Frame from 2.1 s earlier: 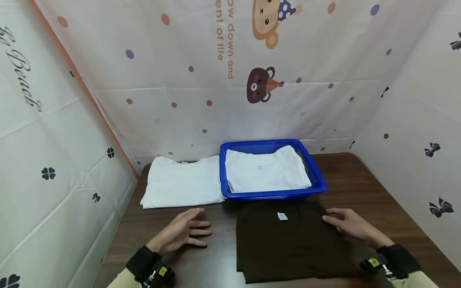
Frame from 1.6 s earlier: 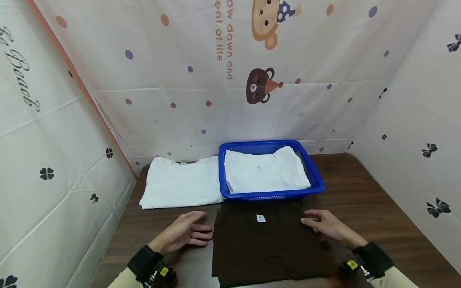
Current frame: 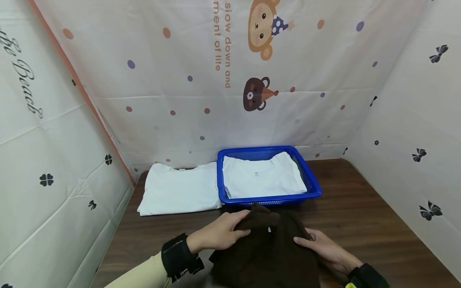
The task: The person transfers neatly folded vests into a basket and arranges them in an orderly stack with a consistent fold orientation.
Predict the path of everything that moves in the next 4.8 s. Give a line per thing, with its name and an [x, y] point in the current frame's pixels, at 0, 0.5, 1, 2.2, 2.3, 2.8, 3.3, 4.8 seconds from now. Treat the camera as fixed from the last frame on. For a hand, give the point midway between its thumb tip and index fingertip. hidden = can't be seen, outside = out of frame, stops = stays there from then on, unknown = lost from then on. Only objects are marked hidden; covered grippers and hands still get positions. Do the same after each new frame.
folded dark brown shirt: [265, 250] [269, 231] [274, 202] [269, 164] [268, 164] [266, 165] [265, 168] [264, 175]
left hand: [258, 228] [266, 202] [251, 165] [228, 153] [225, 151] [231, 159] [230, 162] [230, 173]
right hand: [296, 236] [303, 240] [316, 214] [297, 140] [296, 139] [295, 140] [295, 145] [293, 159]

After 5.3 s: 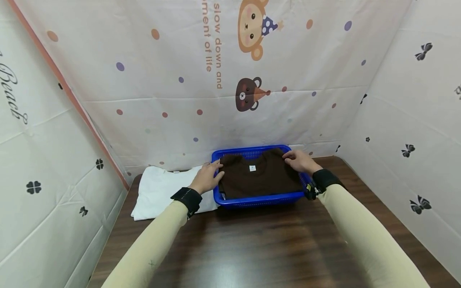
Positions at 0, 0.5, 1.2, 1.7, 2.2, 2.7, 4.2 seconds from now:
folded white shirt: [168, 190] [168, 190] [177, 191] [176, 191] [174, 198] [172, 212] [172, 246]
left hand: [224, 170] [196, 176] [187, 192] [187, 194] [184, 203] [181, 219] [136, 218]
right hand: [287, 158] [314, 158] [333, 181] [331, 189] [331, 191] [334, 193] [329, 193]

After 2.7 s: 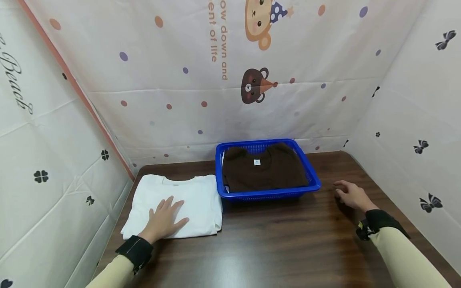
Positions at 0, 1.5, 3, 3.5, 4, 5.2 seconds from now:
folded white shirt: [176, 206] [175, 238] [222, 246] [244, 245] [265, 244] [282, 244]
left hand: [185, 212] [140, 209] [179, 223] [199, 223] [219, 222] [231, 221]
right hand: [340, 190] [335, 189] [327, 209] [330, 211] [332, 213] [319, 214]

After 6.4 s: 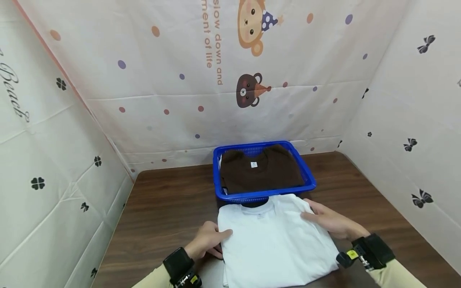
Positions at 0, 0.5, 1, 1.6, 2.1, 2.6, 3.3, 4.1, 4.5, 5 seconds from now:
folded white shirt: [275, 242] [279, 242] [286, 244] [299, 236] [295, 220] [288, 200] [271, 174] [263, 161] stops
left hand: [228, 239] [240, 231] [251, 226] [272, 204] [257, 181] [240, 178] [225, 166] [221, 156] [223, 157] [224, 160]
right hand: [301, 209] [306, 214] [313, 218] [335, 218] [338, 207] [330, 180] [307, 149] [298, 136] stops

